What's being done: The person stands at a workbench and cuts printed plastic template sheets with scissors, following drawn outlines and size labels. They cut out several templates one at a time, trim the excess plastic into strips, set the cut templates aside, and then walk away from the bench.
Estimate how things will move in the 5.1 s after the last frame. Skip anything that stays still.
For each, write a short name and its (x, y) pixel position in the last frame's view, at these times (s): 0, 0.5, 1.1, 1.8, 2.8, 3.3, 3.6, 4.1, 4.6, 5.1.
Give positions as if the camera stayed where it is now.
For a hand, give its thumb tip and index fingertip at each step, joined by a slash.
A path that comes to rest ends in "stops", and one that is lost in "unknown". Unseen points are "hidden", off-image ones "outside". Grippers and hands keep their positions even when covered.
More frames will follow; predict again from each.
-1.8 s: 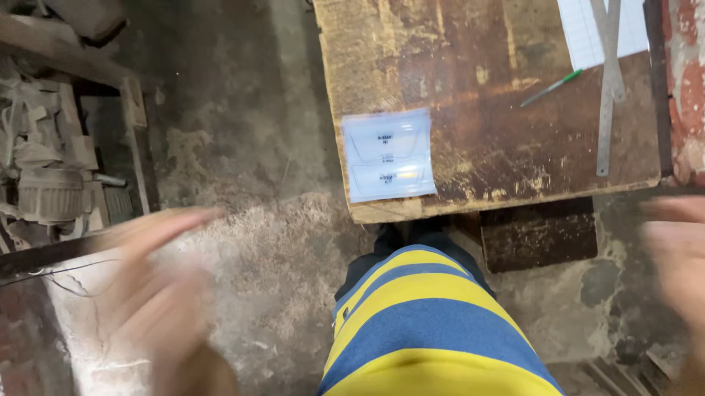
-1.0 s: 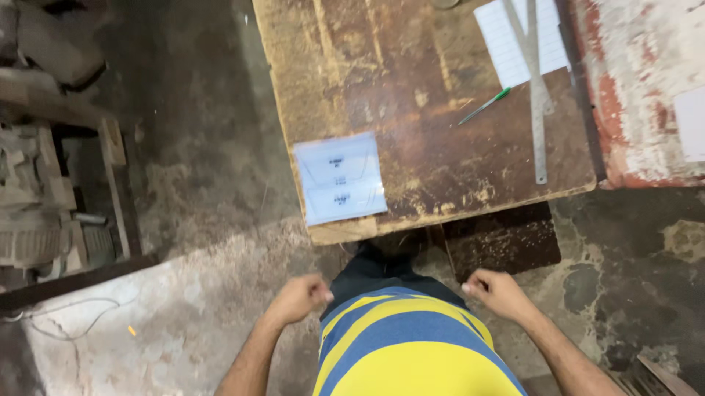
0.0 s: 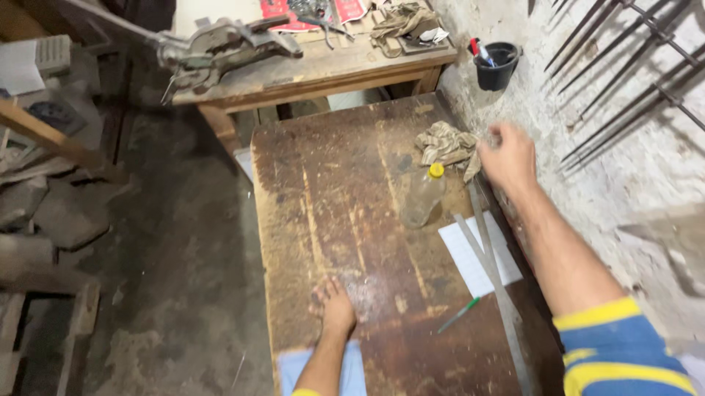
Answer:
large metal scissors: hidden hidden outside (350, 207) outside outside outside outside outside outside
clear plastic SIZE-6 template sheet: (325, 374) (325, 374) (325, 374) (325, 374) (325, 374) (325, 374) (320, 391) outside outside outside
left hand: (358, 312)/(329, 268) (348, 316)/(327, 289) (338, 275)/(328, 262) (349, 319)/(326, 280) outside outside outside outside outside outside
right hand: (479, 141)/(492, 127) (499, 8)/outside outside (373, 239)/(370, 237) outside outside outside outside outside outside

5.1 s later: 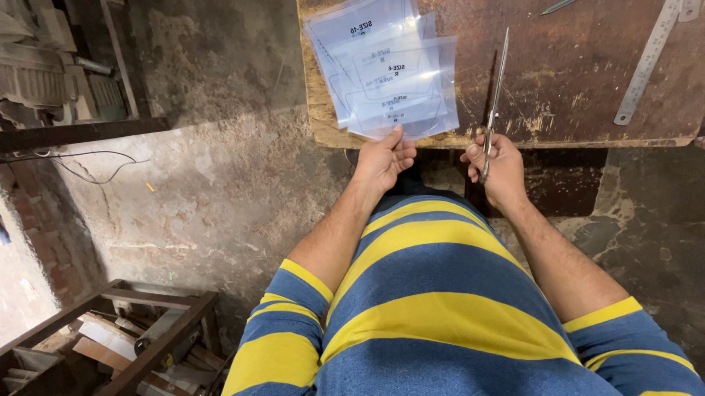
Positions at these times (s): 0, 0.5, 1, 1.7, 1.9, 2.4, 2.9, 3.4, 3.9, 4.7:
large metal scissors: (493, 112) (522, 87) (535, 92) (486, 147) (487, 142) (488, 139) (488, 136) (489, 124) (492, 111) (498, 131)
clear plastic SIZE-6 template sheet: (402, 90) (441, 99) (436, 69) (408, 28) (406, 34) (406, 36) (407, 37) (415, 36) (420, 38) (427, 64)
left hand: (401, 122)/(408, 130) (420, 137)/(426, 139) (429, 116)/(438, 103) (415, 68)/(421, 44) (416, 73)/(422, 49) (417, 73)/(423, 50) (418, 76)/(424, 55) (424, 82)/(433, 63) (429, 92)/(437, 75) (437, 122)/(444, 108)
right hand: (462, 129)/(469, 128) (470, 134)/(486, 112) (504, 125)/(506, 123) (474, 202)/(472, 176) (469, 198)/(470, 173) (469, 200)/(472, 176) (469, 196)/(471, 173) (465, 186)/(468, 164) (470, 170)/(467, 152) (473, 158)/(465, 143)

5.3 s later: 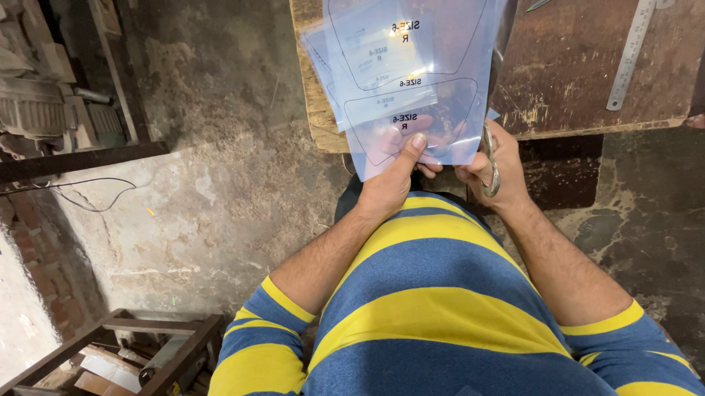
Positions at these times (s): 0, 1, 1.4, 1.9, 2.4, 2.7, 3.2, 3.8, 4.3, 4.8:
large metal scissors: (490, 110) (484, 113) (481, 119) (487, 106) (505, 83) (568, 46) (547, 59) (526, 73) (465, 134) (470, 130)
clear plastic SIZE-6 template sheet: (410, 80) (404, 81) (402, 81) (410, 87) (417, 91) (432, 106) (423, 99) (411, 61) (383, 36) (389, 44)
left hand: (419, 138)/(427, 122) (416, 137)/(424, 121) (416, 138)/(425, 123) (418, 144)/(427, 131) (413, 149)/(423, 137) (394, 158)/(408, 153) (321, 136)/(379, 100) (425, 99)/(443, 97) (405, 53)/(414, 36) (416, 62)/(431, 43)
right hand: (480, 158)/(457, 136) (466, 162)/(453, 141) (455, 159)/(450, 139) (459, 141)/(457, 136) (493, 119)/(472, 128) (559, 73)/(530, 75) (494, 114)/(508, 83) (488, 109)/(497, 95) (453, 205)/(454, 165) (458, 195)/(453, 164)

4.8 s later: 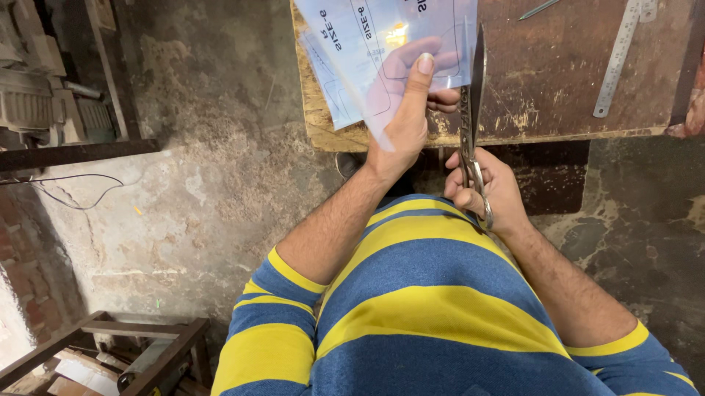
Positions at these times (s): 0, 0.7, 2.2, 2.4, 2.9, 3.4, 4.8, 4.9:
large metal scissors: (470, 132) (472, 131) (464, 128) (465, 127) (465, 123) (470, 120) (480, 111) (489, 112)
clear plastic SIZE-6 template sheet: (397, 44) (399, 49) (401, 49) (404, 50) (411, 52) (401, 66) (414, 88) (420, 96)
left hand: (423, 62)/(437, 45) (423, 65)/(437, 48) (423, 68)/(437, 50) (425, 73)/(437, 56) (428, 85)/(439, 68) (428, 103)/(442, 87) (434, 137)/(447, 127) (437, 143)/(451, 132)
right hand: (459, 196)/(453, 166) (457, 201)/(456, 169) (441, 195)/(448, 171) (442, 193)/(447, 172) (445, 191)/(446, 166) (449, 187)/(448, 162) (466, 181)/(454, 167) (475, 180)/(456, 161)

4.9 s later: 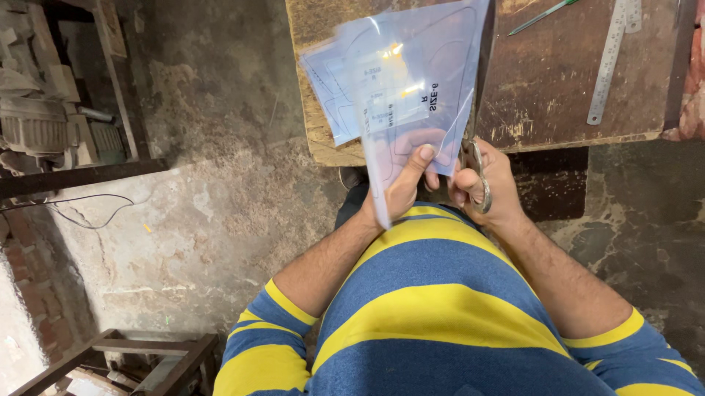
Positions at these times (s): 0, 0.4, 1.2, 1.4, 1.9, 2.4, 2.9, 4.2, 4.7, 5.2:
large metal scissors: (475, 116) (482, 110) (548, 51) (536, 49) (543, 52) (554, 58) (539, 92) (559, 134) (464, 91) (461, 101)
clear plastic SIZE-6 template sheet: (410, 105) (425, 104) (428, 136) (431, 158) (434, 146) (431, 137) (448, 137) (532, 75) stops
clear plastic SIZE-8 template sheet: (361, 86) (361, 86) (361, 86) (361, 86) (361, 86) (361, 86) (361, 86) (364, 71) (367, 84) (349, 108)
left hand: (428, 147)/(442, 137) (433, 150)/(444, 143) (397, 193)/(406, 196) (386, 205)/(393, 211) (393, 144)/(402, 127) (384, 117)/(399, 114) (395, 118)/(406, 111) (350, 114)/(322, 114) (352, 133)/(320, 113) (350, 171)/(322, 165)
right hand: (464, 179)/(448, 164) (468, 173)/(449, 159) (562, 97)/(510, 81) (498, 95)/(502, 68) (500, 81)/(513, 64) (523, 76)/(524, 78) (498, 135)/(511, 117) (511, 143)/(538, 137) (434, 112)/(453, 109) (425, 133)/(443, 118)

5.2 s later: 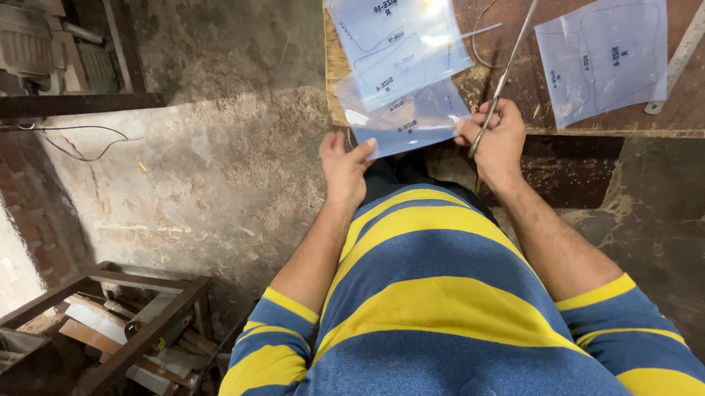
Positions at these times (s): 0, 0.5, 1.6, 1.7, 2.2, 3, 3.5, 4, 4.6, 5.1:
large metal scissors: (503, 82) (553, 80) (496, 141) (495, 142) (495, 142) (499, 140) (501, 138) (500, 133) (504, 121) (509, 113)
clear plastic SIZE-8 template sheet: (399, 93) (407, 70) (410, 25) (409, 27) (410, 28) (425, 24) (427, 27) (429, 37) (436, 47) (437, 51)
left hand: (368, 142)/(338, 130) (392, 104)/(403, 88) (375, 40)/(384, 14) (376, 44)/(387, 17) (376, 42)/(387, 18) (386, 39)/(395, 13) (388, 44)/(394, 19) (390, 54)/(399, 32) (398, 66)/(408, 49) (399, 73)/(410, 54)
right hand: (457, 113)/(479, 99) (491, 110)/(514, 102) (474, 207)/(478, 179) (472, 203)/(477, 178) (469, 203)/(476, 180) (473, 203)/(477, 175) (474, 198)/(478, 177) (473, 188)/(478, 172) (471, 176)/(477, 164) (473, 171)/(479, 157)

